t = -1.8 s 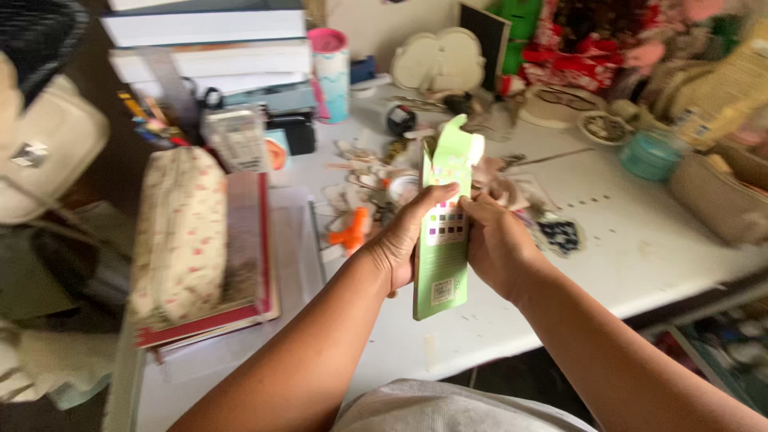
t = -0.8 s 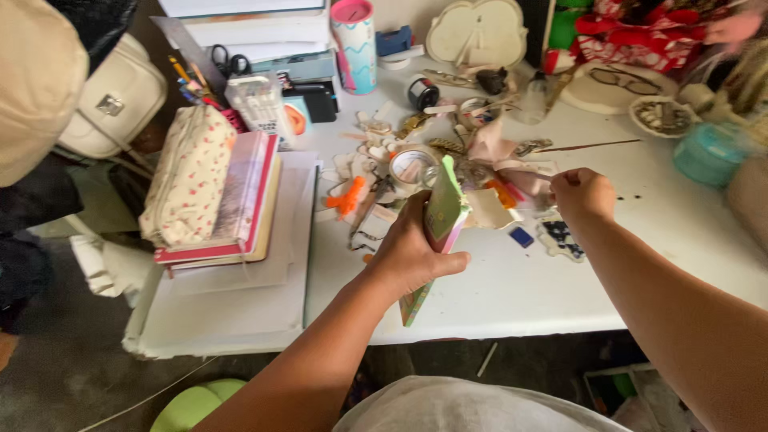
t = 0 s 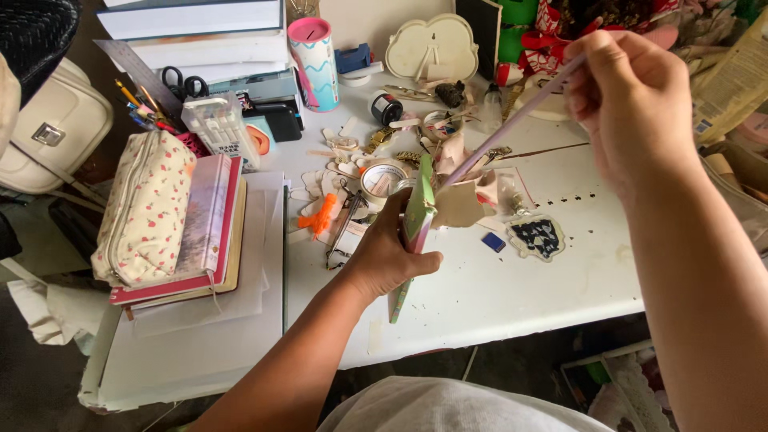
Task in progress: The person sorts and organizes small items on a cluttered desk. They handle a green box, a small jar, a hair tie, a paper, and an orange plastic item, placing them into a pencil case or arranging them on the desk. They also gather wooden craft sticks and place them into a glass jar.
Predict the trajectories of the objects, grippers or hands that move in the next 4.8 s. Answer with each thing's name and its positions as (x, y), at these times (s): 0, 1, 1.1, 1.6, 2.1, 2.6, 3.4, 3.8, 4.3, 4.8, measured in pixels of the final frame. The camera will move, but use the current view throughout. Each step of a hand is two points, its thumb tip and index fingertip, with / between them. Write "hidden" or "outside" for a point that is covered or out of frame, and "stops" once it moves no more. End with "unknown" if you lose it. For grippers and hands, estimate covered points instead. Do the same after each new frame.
green colored pencil box: (415, 230) (407, 221) (409, 218) (378, 176) (370, 206) (289, 191) (203, 230) (195, 222) stops
lilac colored pencil: (510, 121) (464, 130) (451, 140) hidden hidden hidden hidden hidden hidden hidden
floral pencil case: (146, 210) (146, 210) (146, 210) (146, 210) (146, 210) (146, 210) (153, 182) (160, 166) (142, 197) (142, 197)
left hand: (441, 260)/(420, 193) (434, 246)/(427, 187) (435, 235)/(424, 173) (415, 191)/(367, 130) (364, 154)/(372, 152) (256, 143)/(250, 143) (167, 196)/(86, 170) (186, 195)/(96, 162) (364, 159)/(351, 144) (400, 161)/(403, 160)
right hand: (597, 39)/(574, 60) (496, 75)/(485, 86) (463, 127)/(456, 132) (448, 130)/(438, 130) (396, 123)/(389, 116) (299, 158)/(293, 157) (199, 178)/(207, 170) (232, 198)/(233, 190) (393, 149)/(381, 142) (478, 195)/(467, 188)

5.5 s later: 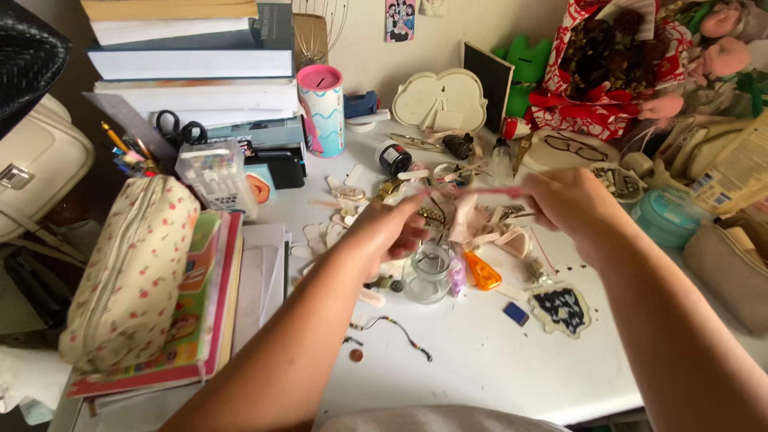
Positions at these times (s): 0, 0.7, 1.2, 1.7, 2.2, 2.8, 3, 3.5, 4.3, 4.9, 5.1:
pink pen: (478, 192) (76, 117) (112, 124) (141, 129) (164, 133) stops
masking tape roll: (409, 228) (409, 228) (409, 228) (401, 227) (388, 214) (372, 199) (378, 200) (367, 165) (369, 150) (372, 145) (354, 139)
yellowish tape roll: (448, 174) (448, 174) (448, 174) (448, 174) (448, 174) (451, 165) (446, 132) (371, 152) (368, 143) (370, 138) (354, 132)
small black jar: (395, 158) (395, 158) (395, 158) (395, 158) (395, 158) (395, 158) (395, 158) (395, 158) (411, 138) (382, 112) (365, 127)
left hand: (421, 199)/(417, 224) (88, 118)/(81, 123) (143, 124)/(141, 130) (146, 119)/(103, 108) (345, 188)/(357, 204) (357, 191)/(362, 195) (364, 189)/(367, 194) (368, 169)/(362, 174) (367, 140)/(370, 147) (355, 137)/(360, 140) (355, 136)/(361, 136)
right hand: (523, 208)/(521, 210) (261, 207)/(259, 216) (294, 209)/(291, 219) (380, 243)/(385, 241) (364, 207)/(365, 200) (449, 182)/(450, 182) (444, 149)/(448, 146) (371, 193)/(370, 180) (401, 140)/(418, 129) (375, 123)/(393, 107) (368, 140)/(372, 127)

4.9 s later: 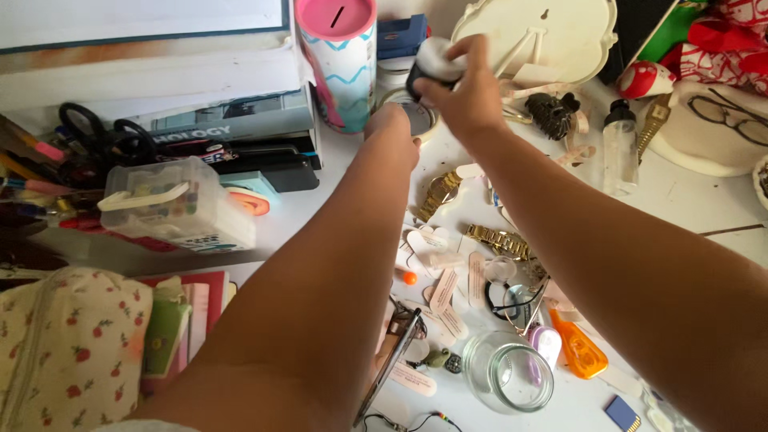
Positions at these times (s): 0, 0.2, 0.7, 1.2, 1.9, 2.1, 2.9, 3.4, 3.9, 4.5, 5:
masking tape roll: (410, 118) (382, 107) (409, 119) (403, 115) stops
yellowish tape roll: (408, 108) (384, 97) (409, 107) (404, 103) stops
small black jar: (434, 70) (403, 94) stops
round wire-frame glasses: (514, 113) (514, 113) (514, 113) (482, 133) (546, 149) (642, 156) (651, 253) (670, 262) stops
gold wristwatch: (438, 196) (438, 196) (438, 196) (438, 196) (450, 203) (447, 200) (455, 358) hidden hidden hidden outside
left hand: (384, 102)/(392, 103) (384, 100)/(393, 97) (400, 124)/(405, 129) (416, 229)/(405, 215) (465, 235)/(434, 196) (446, 221)/(423, 194) (442, 241)/(448, 233) outside outside outside (706, 425)/(679, 402)
right hand: (421, 91)/(456, 61) (406, 118)/(414, 96) (426, 135)/(433, 108) (490, 148)/(499, 110) (550, 157)/(558, 157) (633, 179)/(646, 175) (653, 299)/(679, 271) outside outside outside outside

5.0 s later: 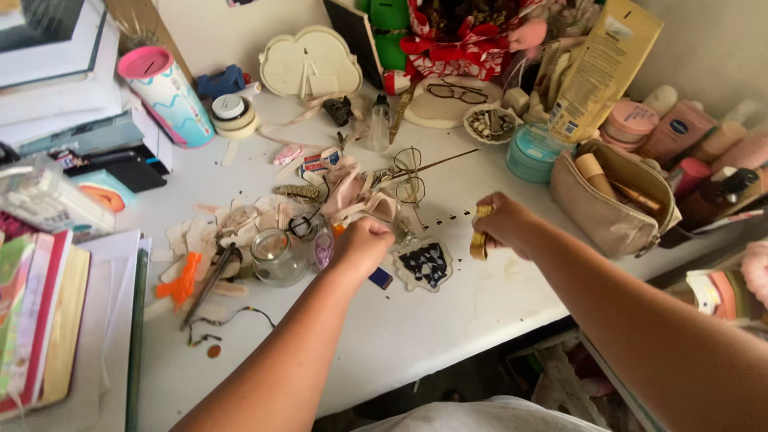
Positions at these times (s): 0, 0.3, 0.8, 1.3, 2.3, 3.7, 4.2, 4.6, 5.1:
round wire-frame glasses: (408, 175) (408, 175) (408, 175) (408, 175) (408, 175) (421, 151) (456, 163) stops
gold wristwatch: (481, 228) (507, 174) (507, 174) (507, 174) hidden hidden hidden hidden hidden
pale pink fabric bow: (358, 194) (357, 187) (348, 192) (394, 177) (466, 162) (487, 168) stops
white paper with red edge: hidden hidden hidden hidden (406, 174) (406, 174) (406, 174) (394, 182) (418, 102)
small clear bag of metal trinkets: (404, 228) (404, 228) (404, 228) (404, 228) (404, 228) (404, 228) (400, 216) (331, 201) hidden
left hand: (392, 237)/(387, 234) (399, 236)/(386, 219) (370, 226)/(356, 205) (383, 220)/(367, 198) (385, 155)/(380, 163) (405, 148)/(412, 149) (403, 223)/(397, 206) (380, 232)/(366, 211) (383, 184)/(355, 157)
right hand: (472, 227)/(476, 207) (497, 188)/(507, 160) (452, 227)/(443, 213) (416, 184)/(413, 177) (478, 160)/(488, 137) (423, 137)/(407, 150) (481, 156)/(485, 160) (412, 215)/(420, 213) (460, 130)/(451, 124)

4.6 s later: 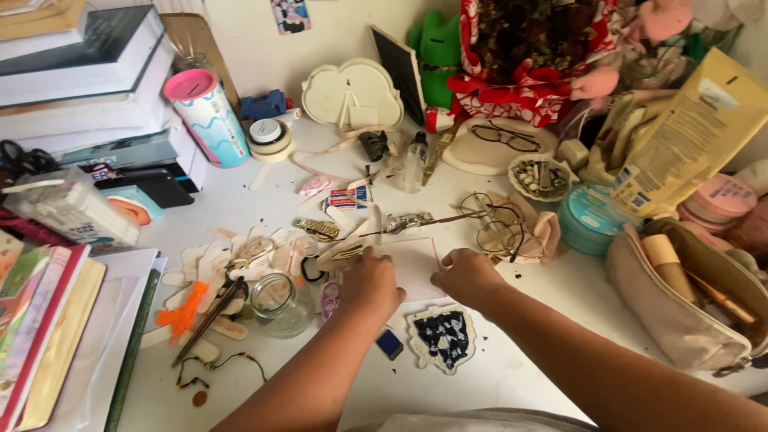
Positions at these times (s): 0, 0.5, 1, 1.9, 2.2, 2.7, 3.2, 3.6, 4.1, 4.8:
white paper with red edge: (412, 266) (441, 214) (487, 282) outside outside outside outside outside outside outside
small clear bag of metal trinkets: (348, 252) hidden hidden hidden hidden (378, 263) stops
left hand: (396, 296)/(384, 269) (404, 248)/(376, 214) (455, 238)/(386, 196) (443, 253)/(433, 217) (442, 255)/(432, 219) (476, 277)/(447, 227) (486, 308)/(455, 263) (517, 366)/(500, 319) (331, 407)/(341, 383) outside
right hand: (435, 277)/(445, 275) (498, 198)/(489, 189) (542, 238)/(536, 232) (605, 306)/(540, 289) (597, 328)/(531, 302) (638, 308)/(559, 288) (651, 316)/(551, 304) (584, 343)/(550, 339) (395, 415)/(398, 406) outside

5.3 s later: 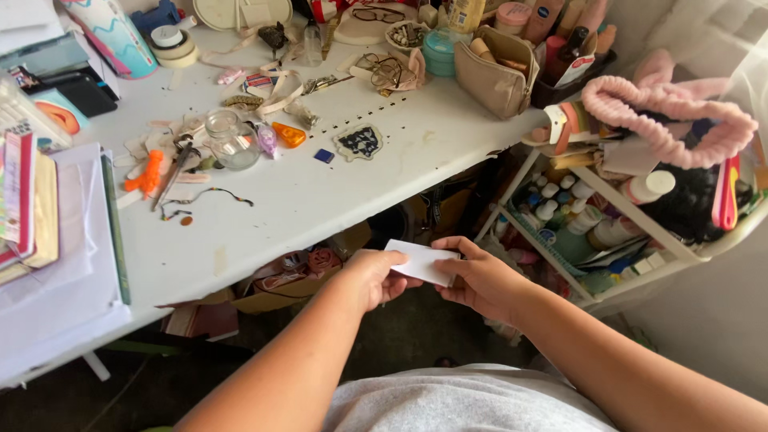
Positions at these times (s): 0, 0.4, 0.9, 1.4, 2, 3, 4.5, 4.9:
white paper with red edge: (421, 262) (470, 275) (470, 267) (463, 264) (451, 259) hidden hidden hidden
small clear bag of metal trinkets: (302, 116) (302, 116) (302, 116) (302, 116) (302, 116) (314, 128) (362, 85) (362, 85)
clear glass jar: (232, 139) (232, 139) (232, 139) (232, 139) (232, 139) (232, 139) (243, 149) (251, 154)
left hand: (404, 254)/(407, 260) (411, 259)/(413, 268) (399, 278)/(402, 285) (423, 258)/(424, 260) (367, 180)/(376, 182) (299, 109)/(304, 112) (257, 142)/(225, 138) (265, 151)/(229, 138)
right hand: (439, 258)/(436, 248) (489, 270)/(487, 271) (457, 237)/(448, 240) (485, 263)/(472, 267) (393, 184)/(380, 189) (339, 122)/(330, 127) (294, 161)/(272, 135) (292, 157)/(287, 148)

